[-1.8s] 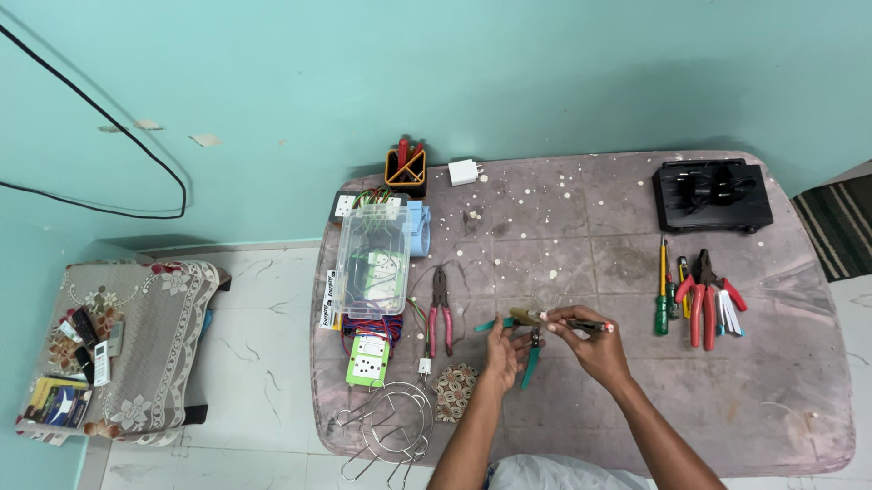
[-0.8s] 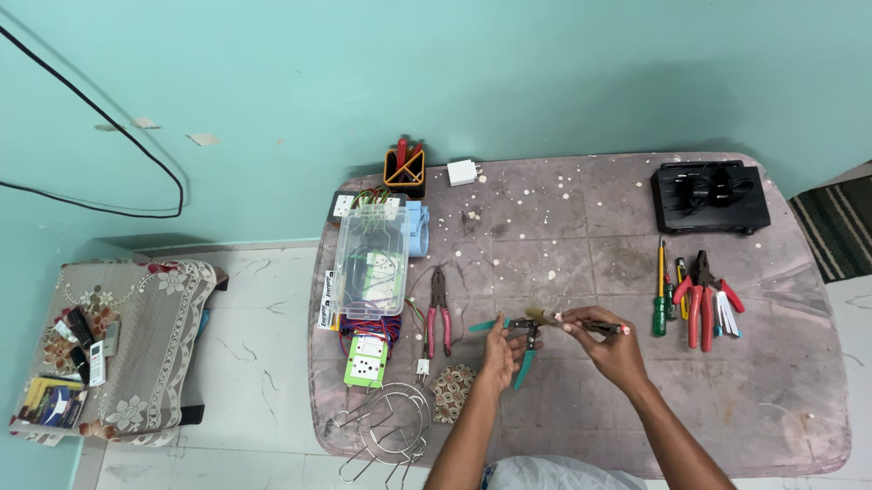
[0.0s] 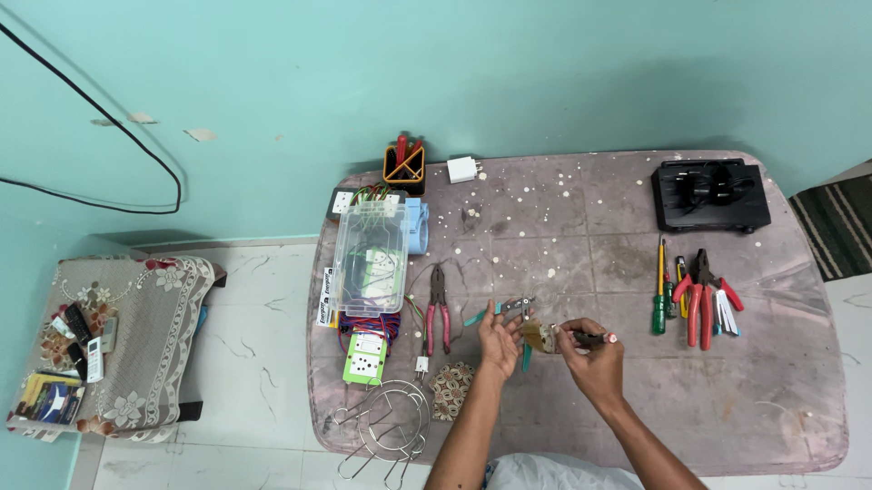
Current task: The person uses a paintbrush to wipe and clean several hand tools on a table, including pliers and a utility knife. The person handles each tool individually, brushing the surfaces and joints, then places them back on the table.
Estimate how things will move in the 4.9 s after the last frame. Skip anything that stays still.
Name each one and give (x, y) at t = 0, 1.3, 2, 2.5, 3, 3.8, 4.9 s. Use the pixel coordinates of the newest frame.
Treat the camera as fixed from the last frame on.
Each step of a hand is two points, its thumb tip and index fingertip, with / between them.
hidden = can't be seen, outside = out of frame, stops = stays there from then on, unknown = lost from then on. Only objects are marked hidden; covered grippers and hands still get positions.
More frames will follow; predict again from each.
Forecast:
teal-handled wire stripper: (519, 310) (512, 304) (538, 338) (544, 348) (536, 343) (523, 337) (521, 339)
paintbrush: (564, 338) (552, 365) (578, 367) (578, 364) (573, 367) (575, 332) (601, 328)
left hand: (490, 302)/(516, 300) (480, 299)/(508, 296) (545, 352)/(542, 344) (534, 349)/(505, 300) (530, 330)/(540, 327) (520, 327)/(528, 324) (516, 327)/(524, 325)
right hand: (559, 330)/(562, 330) (547, 359)/(551, 364) (561, 320)/(557, 341) (565, 319)/(556, 334) (565, 322)/(557, 336) (572, 330)/(570, 326) (590, 324)/(595, 321)

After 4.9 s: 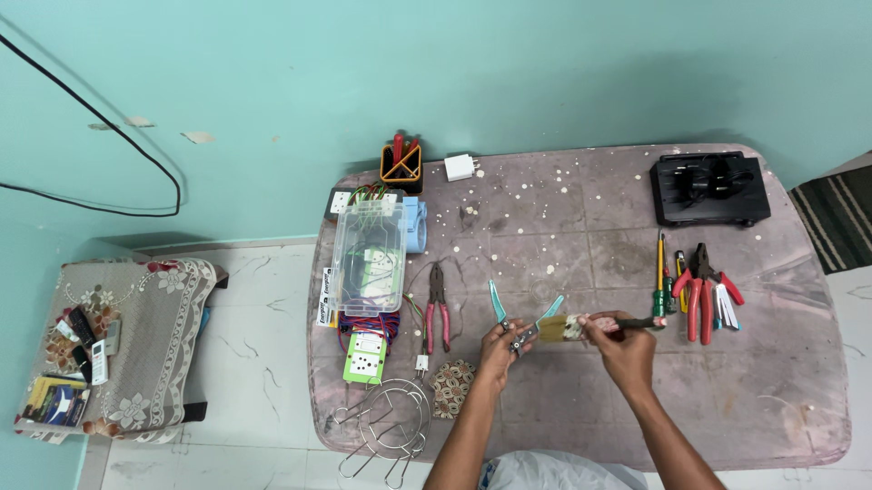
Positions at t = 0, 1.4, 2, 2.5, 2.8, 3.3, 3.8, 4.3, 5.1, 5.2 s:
teal-handled wire stripper: (519, 336) (523, 337) (522, 337) (531, 332) (542, 330) (526, 303) (530, 309) (528, 323) (534, 336) (535, 338)
paintbrush: (597, 325) (609, 314) (628, 307) (605, 317) (603, 318) (600, 314) (601, 326) (601, 346) (582, 334) (577, 336)
left hand: (513, 325)/(522, 322) (518, 324)/(527, 325) (519, 327)/(527, 326) (528, 331)/(536, 329) (534, 341)/(544, 337) (528, 321)/(500, 289) (508, 309)/(519, 296) (516, 320)/(530, 307) (525, 329)/(537, 327) (527, 329)/(538, 331)
right hand: (586, 321)/(592, 318) (599, 305)/(608, 307) (618, 294)/(623, 299) (600, 312)/(595, 313) (592, 321)/(595, 316) (592, 324)/(597, 315) (591, 336)/(595, 326) (584, 352)/(585, 344) (580, 329)/(571, 330) (570, 331)/(566, 332)

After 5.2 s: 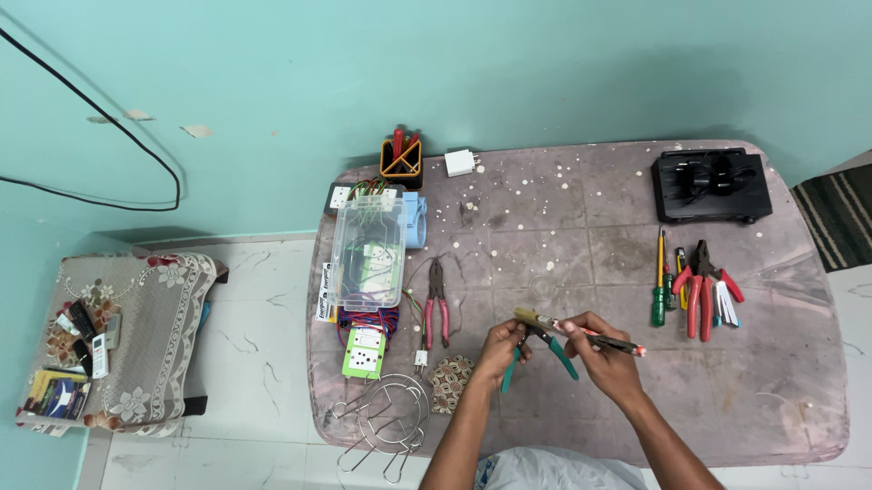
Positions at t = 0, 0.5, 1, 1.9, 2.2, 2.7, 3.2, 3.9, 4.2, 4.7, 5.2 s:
paintbrush: (574, 331) (573, 331) (580, 329) (598, 326) (592, 328) (592, 324) (575, 331) (571, 339) (568, 333) (563, 340) (572, 337)
left hand: (524, 324)/(536, 326) (525, 325)/(540, 328) (531, 324)/(546, 328) (530, 329)/(544, 328) (530, 330)/(543, 330) (530, 330)/(544, 330) (525, 326)/(537, 323) (514, 322)/(526, 323) (515, 321)/(525, 319) (515, 321)/(527, 322) (508, 318)/(520, 315)
right hand: (567, 325)/(563, 327) (565, 327)/(563, 329) (575, 321)/(572, 327) (598, 315)/(586, 324) (586, 321)/(583, 326) (586, 319)/(583, 324) (566, 328)/(565, 326) (559, 337)/(567, 338) (554, 333)/(557, 333) (552, 341)/(562, 341) (558, 334)/(566, 339)

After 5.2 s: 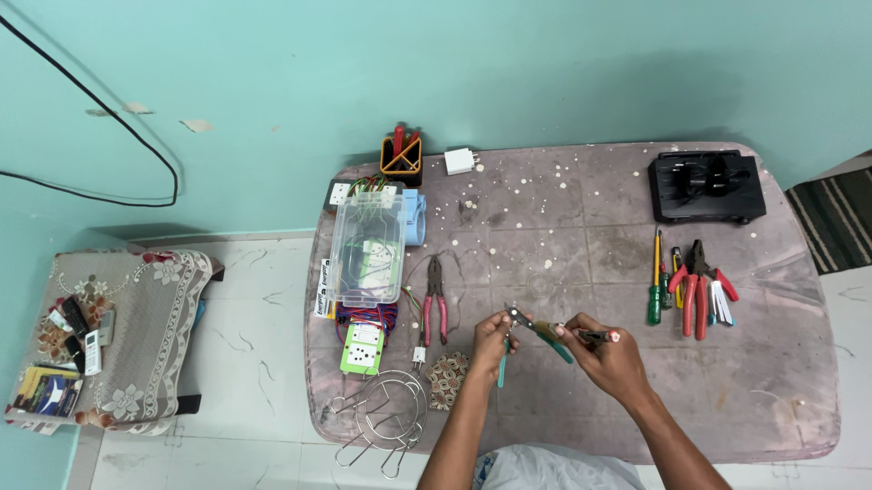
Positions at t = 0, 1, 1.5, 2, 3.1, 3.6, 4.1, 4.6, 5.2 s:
teal-handled wire stripper: (520, 323) (504, 313) (497, 308) (520, 319) (530, 335) (530, 335) (524, 329) (514, 322) (509, 320)
paintbrush: (572, 333) (589, 338) (604, 318) (586, 310) (560, 324) (555, 323) (552, 334) (558, 343) (571, 330)
left hand: (508, 316)/(520, 313) (495, 308)/(506, 302) (485, 304)/(497, 297) (504, 313)/(519, 304) (498, 307)/(529, 318) (500, 309)/(531, 320) (498, 306)/(525, 313) (490, 304)/(519, 305) (483, 305)/(510, 306)
right hand: (559, 331)/(566, 336) (573, 334)/(579, 340) (594, 319)/(595, 319) (575, 314)/(581, 305) (552, 320)/(548, 317) (547, 321)/(543, 318) (543, 332)/(540, 326) (546, 334)/(545, 338) (557, 328)/(560, 324)

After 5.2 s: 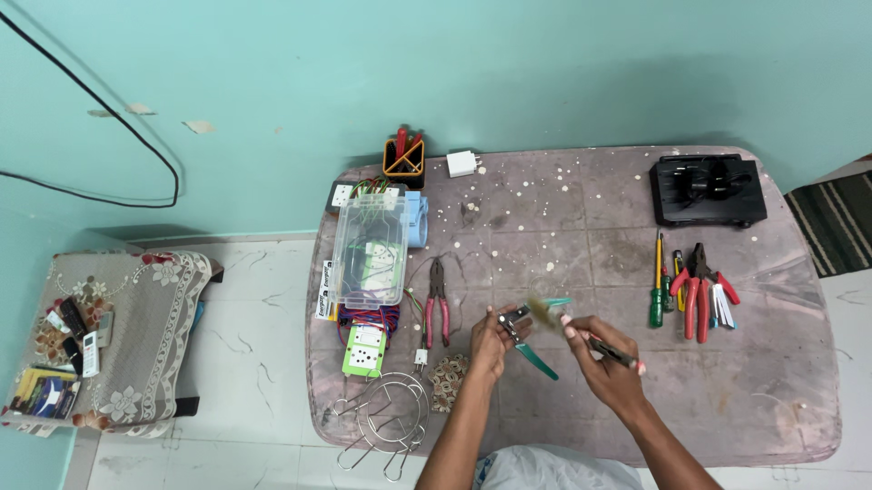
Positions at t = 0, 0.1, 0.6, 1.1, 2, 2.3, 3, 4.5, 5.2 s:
teal-handled wire stripper: (514, 323) (511, 318) (507, 310) (500, 304) stops
paintbrush: (579, 333) (579, 323) (575, 321) (564, 329) (553, 353) (575, 360) (563, 355) (562, 366) (560, 352)
left hand: (488, 307)/(514, 308) (484, 303)/(510, 301) (477, 302)/(504, 295) (487, 305)/(504, 297) (486, 304)/(508, 302) (482, 302)/(501, 301) (484, 302)/(504, 301) (485, 305)/(492, 305) (484, 303)/(500, 307)
right hand: (565, 332)/(568, 327) (564, 333)/(573, 324) (559, 336)/(570, 322) (553, 338)/(559, 329) (543, 350)/(549, 353) (560, 345)/(570, 357) (550, 345)/(558, 357) (544, 356)/(553, 367) (550, 341)/(551, 356)

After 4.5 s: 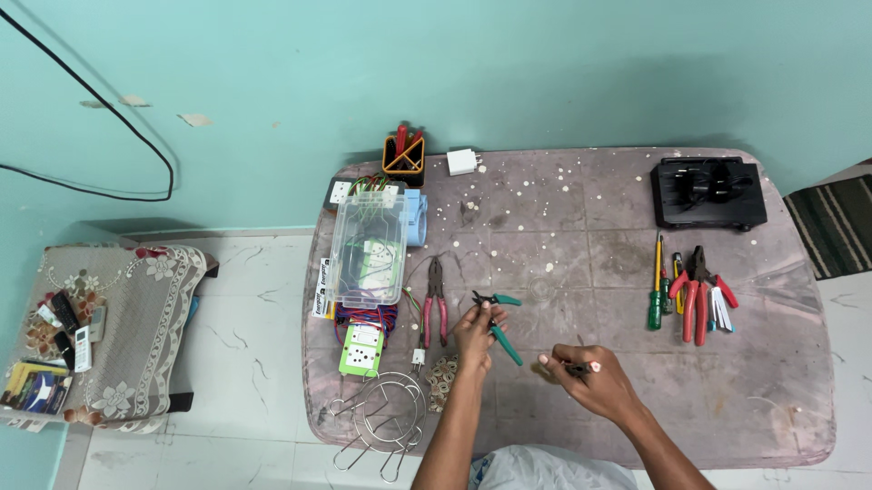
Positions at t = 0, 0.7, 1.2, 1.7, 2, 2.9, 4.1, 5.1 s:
teal-handled wire stripper: (490, 306) (497, 304) (494, 304) (503, 309) (496, 308) (508, 315) (495, 310) (494, 311)
paintbrush: (564, 367) (562, 353) (595, 350) (582, 335) (604, 336) (624, 336) (564, 343) (577, 337)
left hand: (486, 304)/(493, 305) (485, 303)/(501, 307) (483, 301)/(500, 306) (495, 305)/(510, 315) (487, 304)/(500, 312) (502, 310)/(515, 317) (486, 307)/(490, 300) (486, 307)/(490, 301)
right hand: (545, 358)/(555, 368) (552, 343)/(553, 358) (591, 334)/(582, 349) (579, 327)/(576, 334) (599, 322)/(598, 329) (634, 310)/(617, 331) (559, 345)/(562, 345) (572, 340)/(575, 337)

